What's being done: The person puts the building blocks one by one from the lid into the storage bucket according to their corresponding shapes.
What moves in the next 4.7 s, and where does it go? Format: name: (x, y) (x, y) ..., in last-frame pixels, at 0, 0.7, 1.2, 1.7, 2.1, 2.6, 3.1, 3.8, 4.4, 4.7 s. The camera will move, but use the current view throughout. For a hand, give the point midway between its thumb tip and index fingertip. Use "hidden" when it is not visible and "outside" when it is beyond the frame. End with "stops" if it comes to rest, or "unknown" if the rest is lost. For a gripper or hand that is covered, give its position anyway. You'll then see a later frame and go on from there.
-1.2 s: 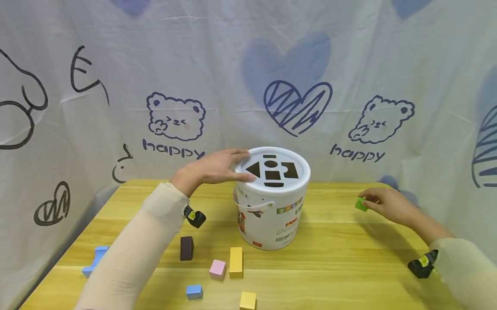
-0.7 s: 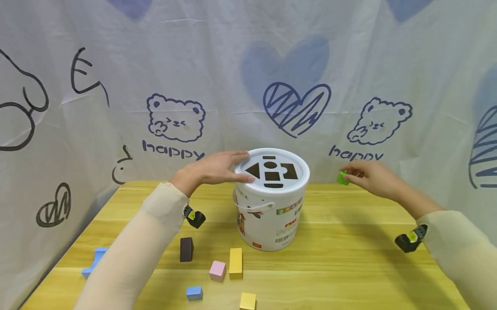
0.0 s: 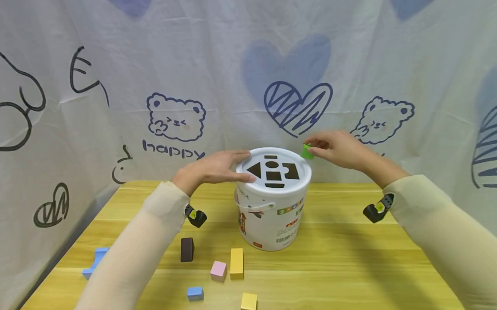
green block: (308, 152) (281, 142) (272, 149) (270, 154) hidden hidden hidden hidden hidden hidden
right hand: (301, 149) (276, 141) (266, 147) (265, 154) (268, 152) (280, 153) (288, 159) (298, 163) (296, 166) (295, 168)

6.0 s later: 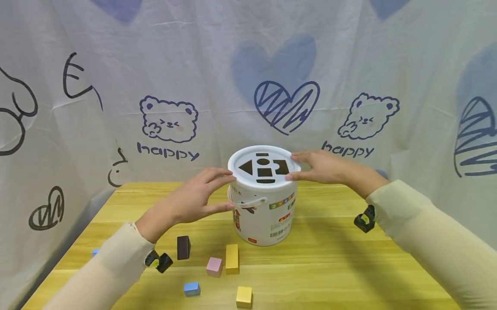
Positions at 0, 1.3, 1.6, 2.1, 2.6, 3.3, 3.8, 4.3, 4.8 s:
yellow cube block: (244, 297) (244, 297) (244, 297) (245, 296) (244, 296) (244, 299) (244, 281) (243, 253) (246, 225)
left hand: (234, 191) (247, 274) (248, 285) (250, 292) (249, 290) (249, 293) (246, 277) (246, 249) (250, 223)

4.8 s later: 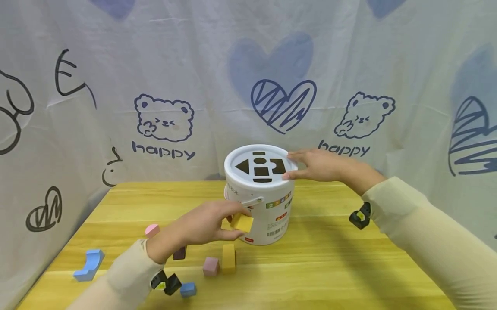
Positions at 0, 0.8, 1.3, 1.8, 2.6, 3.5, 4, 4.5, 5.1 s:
yellow cube block: (242, 224) (254, 174) (256, 161) (261, 165) hidden hidden hidden hidden hidden
left hand: (247, 222) (258, 172) (259, 163) (265, 167) (254, 170) (226, 209) (227, 233) (231, 245) (233, 253)

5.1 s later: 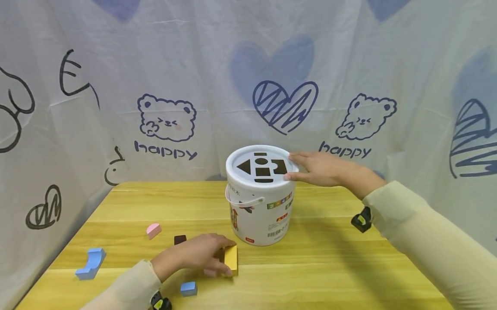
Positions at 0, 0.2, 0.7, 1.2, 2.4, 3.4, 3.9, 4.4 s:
long yellow rectangular block: (231, 260) (231, 260) (231, 254) (233, 242) (262, 166) (280, 160) (281, 163) hidden
left hand: (233, 252) (234, 253) (235, 248) (238, 236) (266, 167) (282, 157) (284, 162) (277, 160)

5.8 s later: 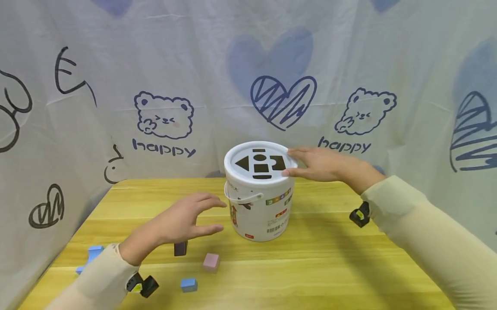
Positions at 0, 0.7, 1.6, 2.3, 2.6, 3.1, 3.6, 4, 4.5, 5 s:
pink cube block: (211, 263) (211, 263) (211, 263) (217, 237) (221, 219) (231, 180) (248, 153) (255, 154) (262, 161) (262, 168)
left hand: (224, 213) (218, 250) (217, 257) (221, 235) (225, 218) (235, 183) (251, 159) (257, 158) (261, 162) (262, 164)

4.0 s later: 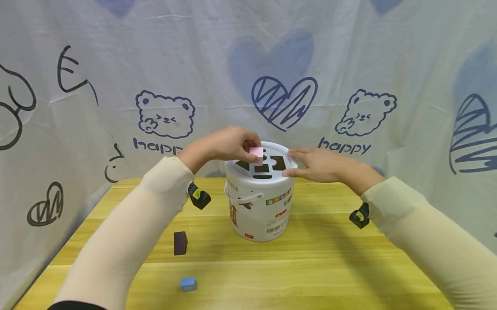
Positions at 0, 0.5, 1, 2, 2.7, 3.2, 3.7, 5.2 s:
pink cube block: (256, 154) (263, 161) (262, 168) hidden hidden hidden hidden hidden
left hand: (257, 158) (262, 162) (263, 164) (252, 172) (228, 192) (210, 225) (199, 256) (195, 276)

